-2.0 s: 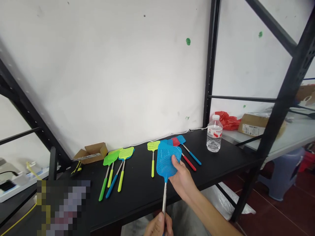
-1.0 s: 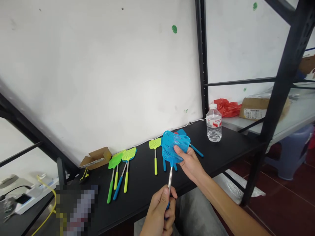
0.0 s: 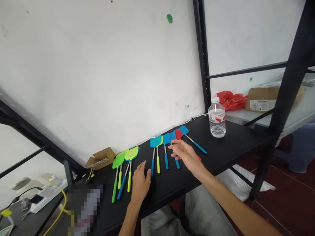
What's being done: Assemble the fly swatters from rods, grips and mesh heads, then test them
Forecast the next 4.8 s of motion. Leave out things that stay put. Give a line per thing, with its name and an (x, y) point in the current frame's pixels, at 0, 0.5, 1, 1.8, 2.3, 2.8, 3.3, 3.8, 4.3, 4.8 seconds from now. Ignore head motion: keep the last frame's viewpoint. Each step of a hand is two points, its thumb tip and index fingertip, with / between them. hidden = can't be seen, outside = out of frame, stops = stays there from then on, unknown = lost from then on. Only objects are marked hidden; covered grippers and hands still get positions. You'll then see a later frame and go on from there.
yellow-green mesh swatter head: (132, 153) (138, 147) (167, 149) (183, 134) (202, 133) (208, 145) (203, 142) (199, 142) (205, 141) (203, 145)
metal rod with yellow-green grip: (130, 177) (139, 173) (160, 210) (168, 201) (172, 201) (165, 191) (167, 190) (159, 187) (152, 184) (153, 186)
left hand: (148, 169)/(145, 161) (140, 181)/(140, 171) (162, 194)/(166, 195) (173, 207)/(173, 224) (172, 213)/outside (167, 203)/(164, 223) (167, 203)/(164, 223) (158, 200)/(164, 213) (147, 197)/(151, 185) (143, 198)/(149, 186)
right hand: (173, 147)/(171, 143) (167, 155)/(165, 154) (160, 165)/(151, 178) (176, 145)/(179, 159) (191, 134)/(185, 140) (183, 140)/(179, 140) (202, 147)/(205, 137) (201, 143)/(200, 141) (201, 131)/(201, 129) (198, 136)/(198, 135)

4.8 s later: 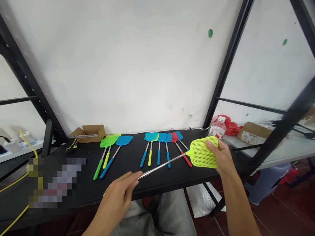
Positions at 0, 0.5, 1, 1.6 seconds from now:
yellow-green mesh swatter head: (204, 152) (202, 158) (193, 161) (184, 138)
metal rod with yellow-green grip: (148, 173) (145, 179) (142, 183) (159, 184)
left hand: (136, 181)/(142, 173) (134, 184)/(142, 179) (138, 187)/(146, 181) (157, 188)/(162, 191)
right hand: (206, 142)/(204, 141) (203, 148)/(201, 149) (194, 150)/(191, 152) (172, 160)/(159, 160)

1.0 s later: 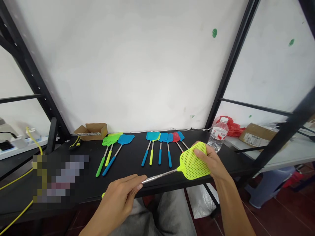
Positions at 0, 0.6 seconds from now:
yellow-green mesh swatter head: (195, 161) (186, 138)
metal rod with yellow-green grip: (144, 182) (161, 183)
left hand: (140, 185)/(148, 180) (158, 187)/(164, 190)
right hand: (196, 150)/(193, 152) (174, 159)/(161, 159)

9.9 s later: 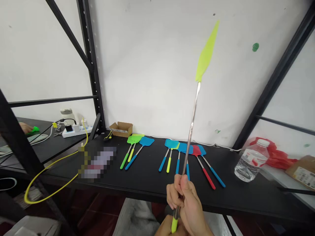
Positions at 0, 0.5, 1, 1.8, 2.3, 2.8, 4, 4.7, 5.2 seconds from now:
yellow-green mesh swatter head: (207, 52) (257, 85) (257, 148) (190, 140) (209, 160) hidden (166, 144) stops
metal rod with yellow-green grip: (187, 161) (208, 183) (210, 216) (174, 187) (180, 197) hidden (159, 162) stops
blue fly swatter: (139, 151) (139, 151) (139, 151) (139, 151) (139, 151) (139, 151) (150, 153) (175, 185) (192, 186)
left hand: (182, 210)/(184, 216) outside outside (181, 209)/(180, 213) (179, 206)/(179, 227) unknown
right hand: (183, 177)/(179, 200) (214, 169)/(202, 164) (247, 172)/(241, 192) (181, 175)/(176, 167) (207, 161)/(200, 159) (215, 158)/(213, 152) (190, 162)/(183, 162) (181, 168)/(175, 179) (208, 156)/(204, 165)

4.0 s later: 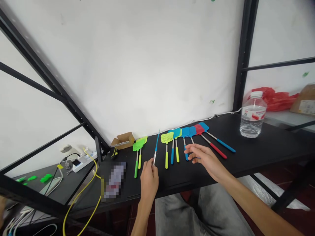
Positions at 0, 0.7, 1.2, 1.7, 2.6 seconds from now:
blue fly swatter: (156, 152) (184, 174) (199, 169) (197, 163) (196, 161)
left hand: (155, 166)/(157, 159) (182, 176)/(190, 184) (196, 188)/(202, 201) (195, 187)/(201, 195) (198, 197)/(213, 214)
right hand: (191, 146)/(186, 149) (182, 157)/(181, 169) (204, 135)/(204, 144) (198, 144)/(191, 154) (195, 152)/(190, 163)

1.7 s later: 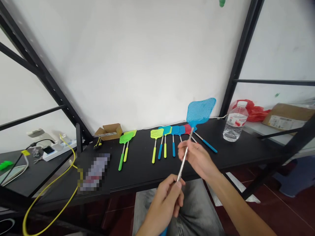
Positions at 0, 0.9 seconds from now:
left hand: (180, 181)/(185, 189) (182, 190)/(193, 206)
right hand: (188, 141)/(180, 150) (185, 149)/(178, 158)

